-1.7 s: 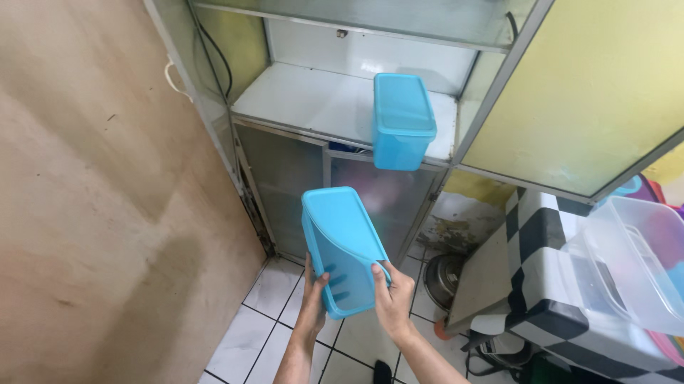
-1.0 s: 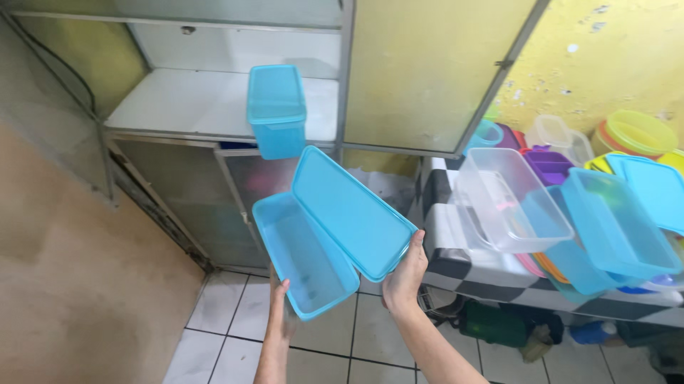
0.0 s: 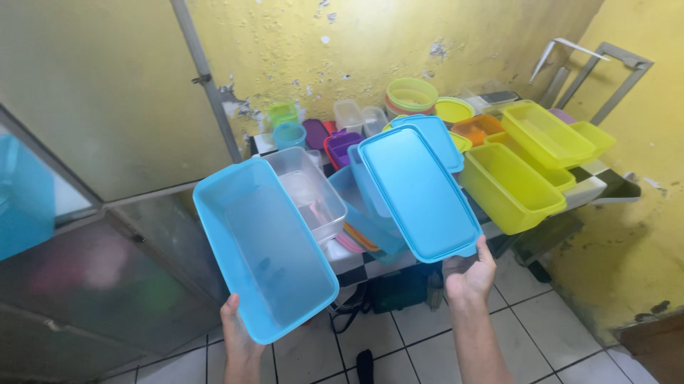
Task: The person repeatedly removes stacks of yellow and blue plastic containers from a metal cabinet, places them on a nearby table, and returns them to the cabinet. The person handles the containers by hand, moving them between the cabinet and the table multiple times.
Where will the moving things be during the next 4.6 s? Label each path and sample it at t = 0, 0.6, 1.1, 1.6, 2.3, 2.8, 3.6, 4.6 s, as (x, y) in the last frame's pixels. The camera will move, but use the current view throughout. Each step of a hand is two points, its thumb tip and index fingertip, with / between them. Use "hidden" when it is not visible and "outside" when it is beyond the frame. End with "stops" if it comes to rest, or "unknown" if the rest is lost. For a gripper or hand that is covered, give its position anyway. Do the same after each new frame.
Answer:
blue rectangular plastic container: (265, 251) (329, 169) (335, 156) (362, 154) (518, 138) (510, 146) (509, 144) (518, 150)
blue rectangular lid: (418, 193) (441, 154) (432, 146) (437, 141) stops
left hand: (233, 295)/(258, 275) (301, 195)/(314, 189) (311, 177)/(319, 177) (346, 174)/(347, 174) (501, 147)/(481, 142) (489, 152)/(473, 146) (495, 154)/(469, 150) (502, 169)/(477, 152)
right hand: (485, 237)/(470, 225) (470, 176)/(465, 176) (466, 169)/(463, 175) (470, 167)/(466, 175) (548, 148)/(530, 144) (536, 151)/(526, 146) (531, 150)/(527, 142) (527, 156)/(536, 136)

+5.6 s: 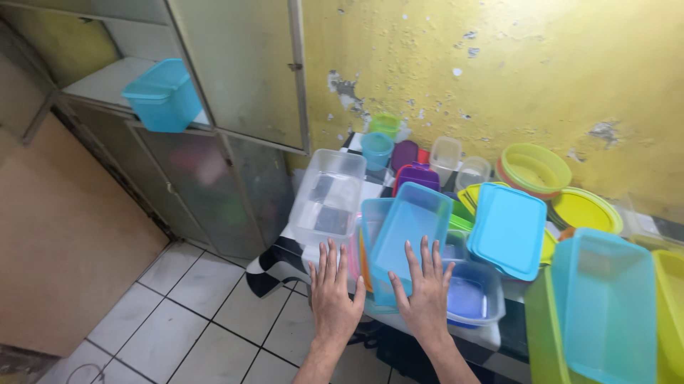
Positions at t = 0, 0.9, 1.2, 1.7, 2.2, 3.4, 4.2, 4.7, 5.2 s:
deep blue plastic container: (169, 108) (169, 108) (169, 108) (169, 108) (168, 108) (145, 96) (156, 95) (118, 84) (110, 76)
blue rectangular lid: (158, 81) (158, 81) (158, 81) (158, 81) (159, 73) (139, 60) (144, 66) (108, 56) (100, 49)
left hand: (360, 279)/(342, 246) (168, 267)/(139, 249) (139, 238)/(108, 219) (143, 189)/(121, 169) (169, 130)/(171, 128) (149, 116)/(183, 127) (146, 132)/(155, 134) (137, 110)/(137, 118) (135, 97)/(141, 107)
right hand: (391, 275)/(408, 244) (207, 241)/(211, 212) (181, 210)/(185, 183) (169, 149)/(184, 126) (188, 117)/(207, 100) (153, 100)/(152, 87) (201, 81)/(196, 72) (143, 99)/(144, 88) (124, 101)/(133, 78)

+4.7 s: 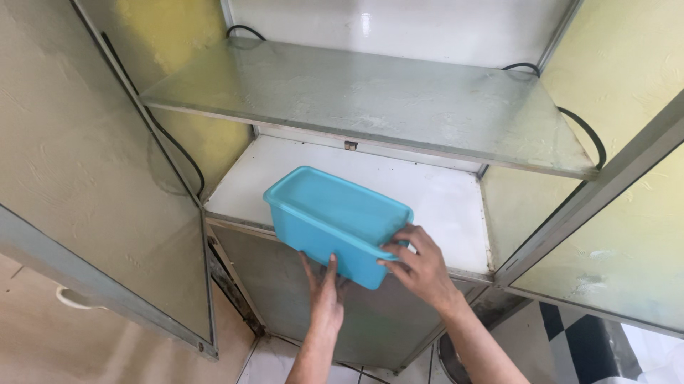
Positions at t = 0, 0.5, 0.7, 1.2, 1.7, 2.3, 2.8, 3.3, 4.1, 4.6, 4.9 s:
deep blue plastic container: (333, 241) (331, 236) (333, 234) (333, 226) (338, 233) (338, 283) (407, 370) outside outside outside outside
blue rectangular lid: (340, 209) (339, 205) (341, 200) (343, 195) (341, 189) (363, 244) (541, 349) outside outside outside hidden
left hand: (332, 260)/(302, 252) (347, 250)/(315, 239) (347, 241)/(313, 231) (332, 229)/(314, 224) (348, 237)/(311, 224) (331, 299)/(298, 263) outside/(363, 376) outside outside outside outside
right hand: (379, 264)/(385, 248) (366, 281)/(360, 230) (367, 268)/(358, 231) (358, 258)/(354, 226) (360, 218)/(365, 212) (388, 283)/(388, 274) (601, 343)/(562, 351) outside outside outside outside

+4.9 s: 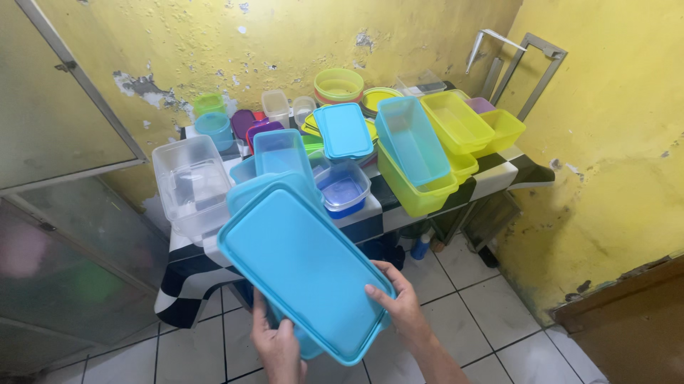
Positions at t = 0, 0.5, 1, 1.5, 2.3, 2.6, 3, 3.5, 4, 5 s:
blue rectangular lid: (344, 130) (344, 130) (344, 130) (344, 130) (344, 130) (344, 130) (344, 130) (344, 130) (344, 130) (340, 144)
deep blue plastic container: (283, 261) (362, 180) (361, 104) (419, 52) (419, 82) (417, 88) (416, 96) (414, 86) stops
blue rectangular lid: (306, 271) (377, 198) (376, 131) (428, 54) (421, 69) (416, 76) (415, 78) (421, 61) stops
left hand: (289, 316)/(263, 284) (357, 213)/(337, 187) (363, 130)/(342, 109) (411, 63)/(396, 40) (403, 77)/(396, 67) (400, 81)/(392, 75) (401, 79)/(391, 81) (429, 65)/(418, 42) (366, 109)/(347, 95) (328, 142)/(314, 148)
right hand: (367, 286)/(366, 267) (426, 211)/(420, 205) (421, 144)/(416, 142) (470, 66)/(461, 68) (448, 72)/(441, 77) (441, 79)/(435, 85) (439, 83)/(435, 84) (437, 78)/(442, 63) (408, 96)/(405, 80) (358, 118)/(354, 99)

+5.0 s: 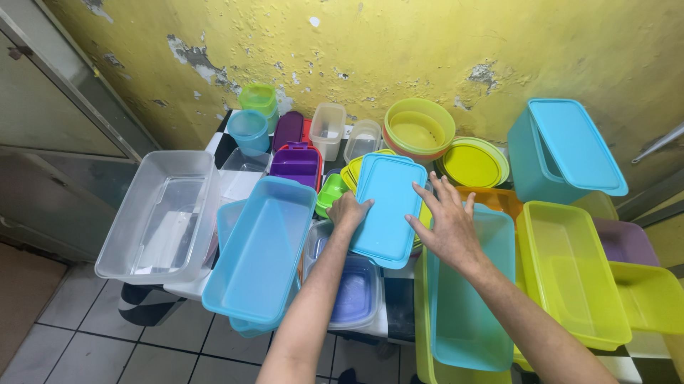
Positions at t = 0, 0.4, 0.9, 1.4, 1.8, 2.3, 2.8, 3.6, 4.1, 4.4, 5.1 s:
blue rectangular lid: (388, 209) (388, 209) (345, 192) (233, 229) (227, 232) (226, 238) stops
stack of blue lids: (385, 208) (383, 207) (336, 189) (226, 230) (222, 234) stops
yellow rectangular lid: (355, 171) (355, 171) (355, 171) (355, 171) (355, 171) (355, 171) (355, 171) (393, 199) (381, 179) (371, 160) (553, 216)
left hand: (373, 203)/(354, 201) (371, 195)/(355, 191) (313, 194)/(304, 189) (198, 241)/(186, 239) (187, 251)/(162, 241) (184, 252)/(148, 247) (363, 238)/(349, 217) (378, 215)/(372, 220) (372, 194)/(355, 188) (360, 188)/(348, 177) (511, 268)/(494, 234)
right hand: (407, 219)/(415, 186) (406, 215)/(413, 183) (361, 195)/(368, 175) (245, 221)/(254, 195) (238, 221)/(248, 196) (250, 214)/(257, 188) (350, 184)/(352, 168) (416, 195)/(418, 190) (404, 175)/(404, 168) (409, 154)/(408, 142) (601, 240)/(578, 214)

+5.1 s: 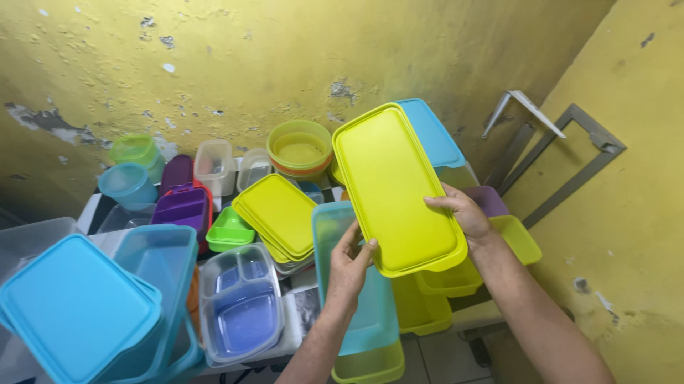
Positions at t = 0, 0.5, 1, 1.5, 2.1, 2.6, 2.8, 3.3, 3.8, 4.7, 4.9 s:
yellow rectangular lid: (398, 190) (495, 199) (481, 236) (451, 243) (434, 239) (432, 238) (433, 239) (450, 237) (460, 248) (480, 261) (448, 272)
yellow rectangular plastic container: (449, 277) (449, 277) (449, 277) (449, 277) (465, 233) (463, 233) (465, 235) (492, 235) (524, 259) (561, 308) (512, 333)
left hand: (373, 242)/(360, 218) (509, 250)/(491, 228) (454, 251)/(442, 233) (434, 258)/(412, 242) (416, 251)/(393, 235) (410, 250)/(399, 247) (411, 249)/(400, 249) (427, 255)/(412, 247) (446, 271)/(425, 256) (481, 348)/(457, 321) (443, 372)/(418, 343)
right hand: (427, 198)/(411, 183) (503, 246)/(504, 213) (506, 243)/(508, 214) (471, 242)/(465, 227) (457, 237)/(454, 227) (459, 238)/(450, 232) (463, 233)/(450, 234) (485, 235)/(467, 229) (493, 271)/(475, 263) (492, 298)/(459, 280) (462, 313)/(442, 285)

